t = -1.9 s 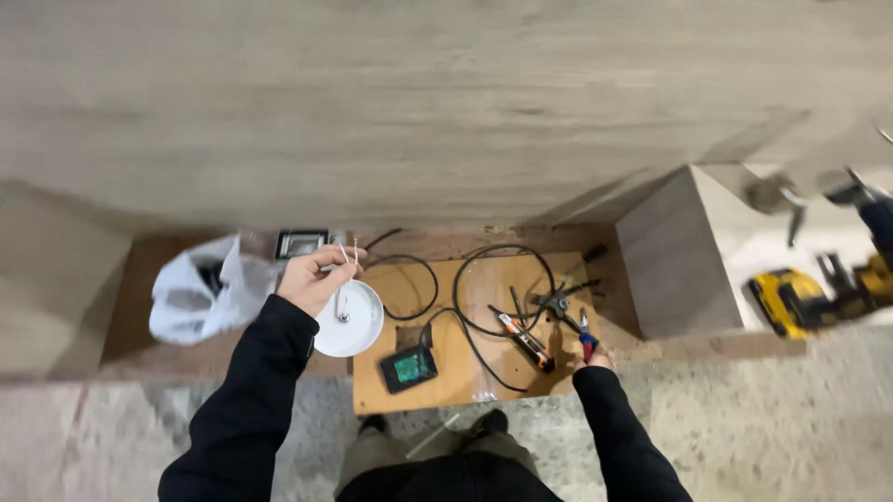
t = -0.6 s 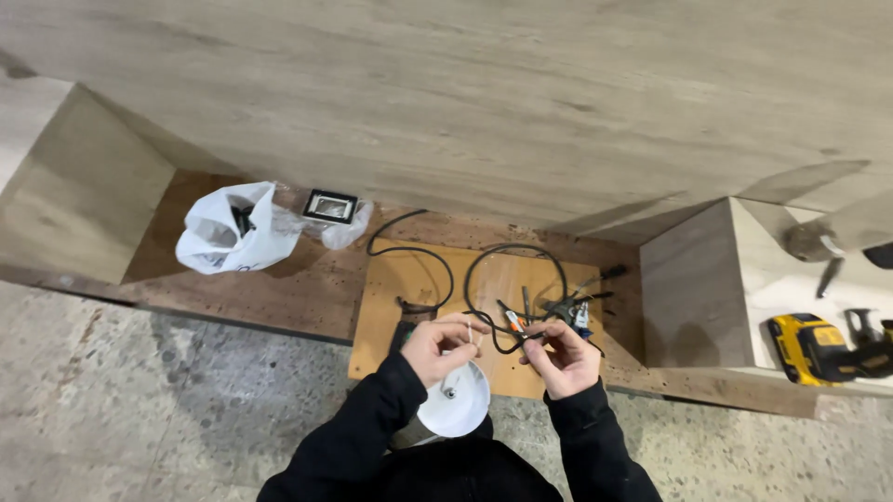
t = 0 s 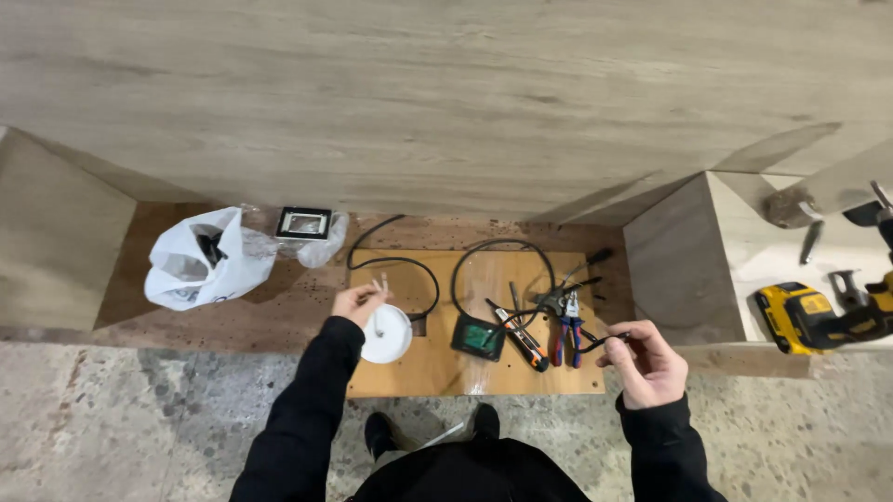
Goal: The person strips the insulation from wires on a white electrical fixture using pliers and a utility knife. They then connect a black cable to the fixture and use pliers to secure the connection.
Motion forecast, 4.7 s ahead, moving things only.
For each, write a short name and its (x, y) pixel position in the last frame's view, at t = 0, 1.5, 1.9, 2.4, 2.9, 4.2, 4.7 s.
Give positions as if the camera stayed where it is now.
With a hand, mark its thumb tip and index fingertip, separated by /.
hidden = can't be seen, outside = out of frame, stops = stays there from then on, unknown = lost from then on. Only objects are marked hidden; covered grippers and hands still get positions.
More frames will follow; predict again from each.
white lamp fixture with wires: (382, 333) (435, 314) stops
orange and black utility knife: (520, 337) (520, 337) (520, 337) (515, 338) (591, 400) (679, 387) (668, 370)
black circuit board housing with cable: (477, 336) (488, 337) (475, 331) (509, 347) (494, 353) (448, 354) (485, 337)
left hand: (384, 296)/(388, 294) (431, 317)/(419, 300) (533, 323)/(537, 326) (520, 311)/(531, 308) (506, 294)/(515, 293) (557, 421)/(556, 416) (614, 330)/(617, 325)
right hand: (611, 342)/(612, 332) (537, 343)/(538, 330) (563, 319)/(562, 304) (517, 360)/(529, 336) (596, 421)/(590, 406) (700, 404)/(662, 382) (657, 378)/(652, 369)

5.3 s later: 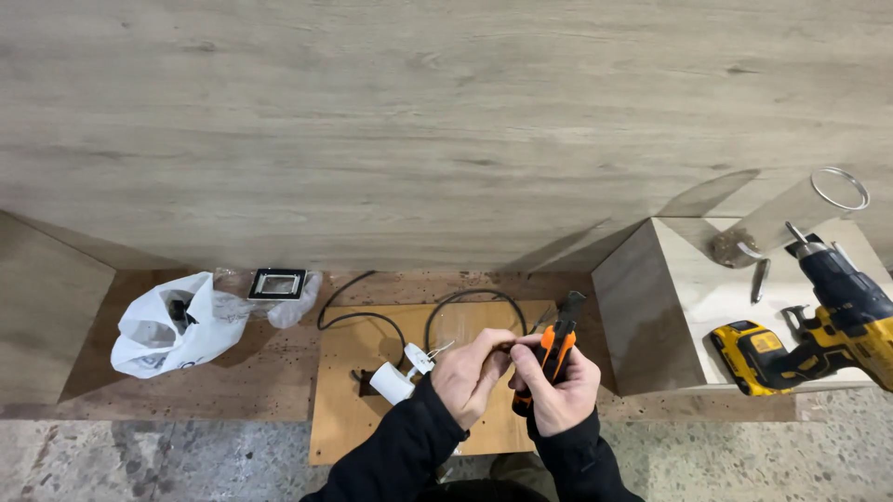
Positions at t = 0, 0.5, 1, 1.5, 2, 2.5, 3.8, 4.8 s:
orange and black utility knife: (550, 356) (540, 378) (524, 360) (526, 357) (528, 355) (525, 353) (525, 359) (552, 362)
black circuit board housing with cable: (464, 398) (476, 406) (477, 399) (479, 392) (486, 389) hidden (486, 416) hidden
left hand: (507, 360)/(513, 345) (497, 329)/(502, 330) (495, 327)/(503, 326) (506, 330)/(511, 330) (508, 328)/(512, 326) (506, 330)/(508, 328) (510, 330)/(512, 334) (531, 348)/(523, 346)
right hand: (522, 351)/(520, 341) (532, 377)/(525, 355) (515, 361)/(511, 340) (519, 358)/(514, 341) (521, 355)/(518, 335) (516, 351)/(510, 336) (519, 361)/(514, 345) (540, 364)/(533, 358)

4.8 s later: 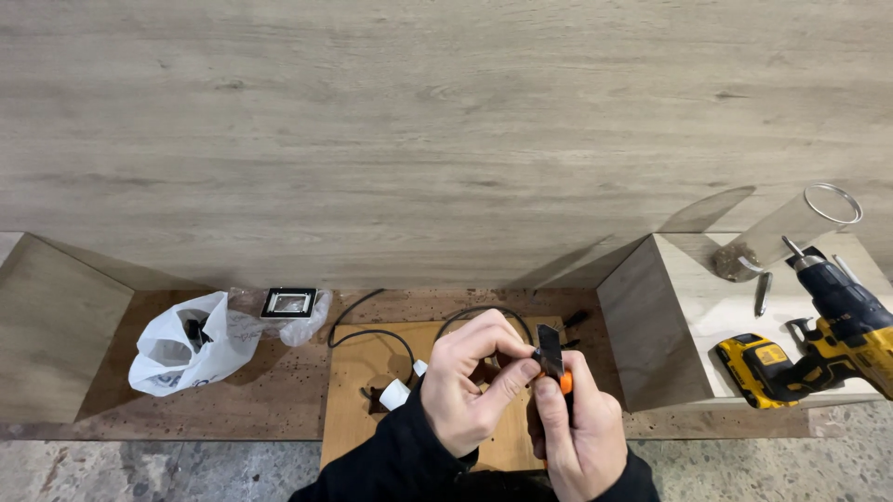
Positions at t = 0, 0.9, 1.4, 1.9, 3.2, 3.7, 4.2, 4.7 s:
orange and black utility knife: (555, 376) (607, 397) (600, 418) (597, 417) (599, 414) (597, 414) (591, 410) (584, 406)
black circuit board housing with cable: hidden hidden (538, 450) hidden hidden (499, 446) hidden hidden
left hand: (534, 362)/(526, 360) (553, 373)/(547, 368) (575, 394)/(567, 381) (574, 397)/(566, 386) (572, 398)/(564, 388) (571, 398)/(563, 388) (562, 392)/(561, 382) (560, 388)/(557, 380)
right hand: (544, 378)/(537, 373) (598, 395)/(578, 379) (590, 414)/(577, 406) (584, 415)/(575, 405) (587, 414)/(572, 410) (585, 414)/(571, 408) (579, 410)/(570, 405) (570, 407)/(563, 410)

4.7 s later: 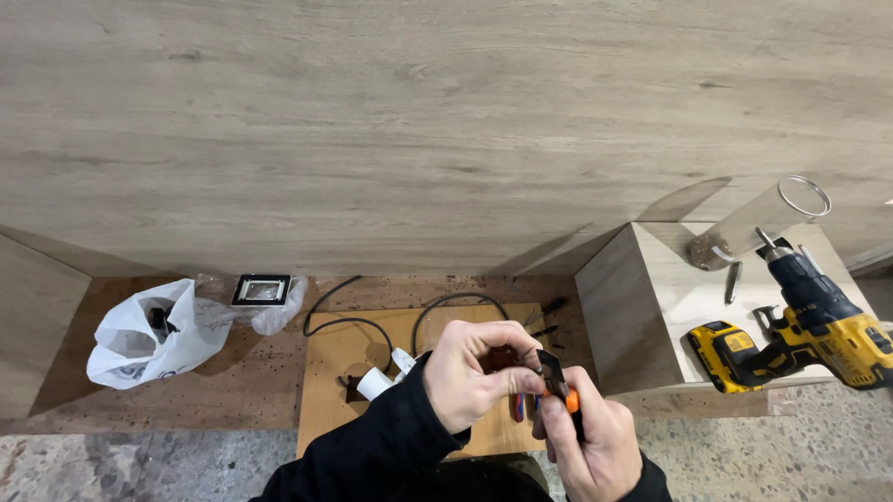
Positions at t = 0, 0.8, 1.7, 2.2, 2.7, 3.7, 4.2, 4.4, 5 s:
orange and black utility knife: (562, 396) (553, 394) (550, 400) (555, 407) (556, 416) (555, 416) (553, 414) (553, 413) (595, 412)
left hand: (540, 380)/(537, 371) (534, 378)/(530, 371) (532, 382)/(528, 376) (529, 393)/(524, 380) (518, 394)/(518, 383) (519, 401)/(515, 388) (516, 401)/(515, 384) (516, 400)/(517, 385) (514, 386)/(511, 375)
right hand: (549, 397)/(542, 399) (540, 394)/(528, 388) (537, 402)/(529, 390) (543, 410)/(536, 400) (545, 422)/(542, 411) (541, 429)/(542, 418) (540, 425)/(538, 410) (539, 424)/(537, 408) (565, 419)/(558, 418)

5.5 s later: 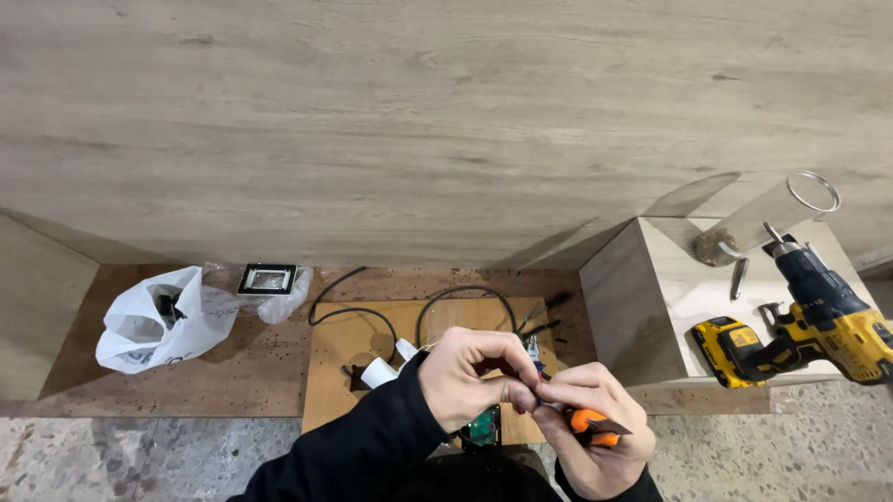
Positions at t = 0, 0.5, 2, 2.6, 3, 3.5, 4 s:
orange and black utility knife: (592, 425) (604, 412) hidden hidden outside outside outside

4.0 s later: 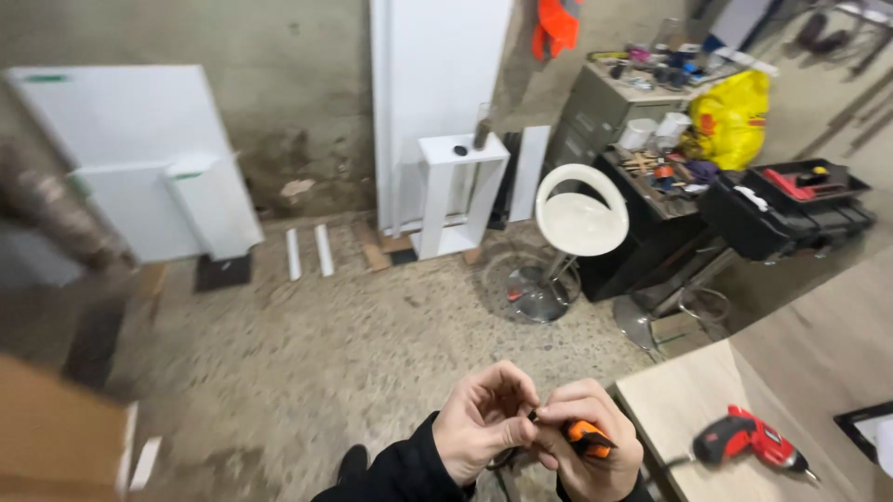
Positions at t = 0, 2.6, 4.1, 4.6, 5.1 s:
orange and black utility knife: (585, 438) outside hidden hidden outside
black circuit board housing with cable: hidden hidden (775, 203) (834, 361) outside
right hand: (528, 424)/(547, 411) outside unknown

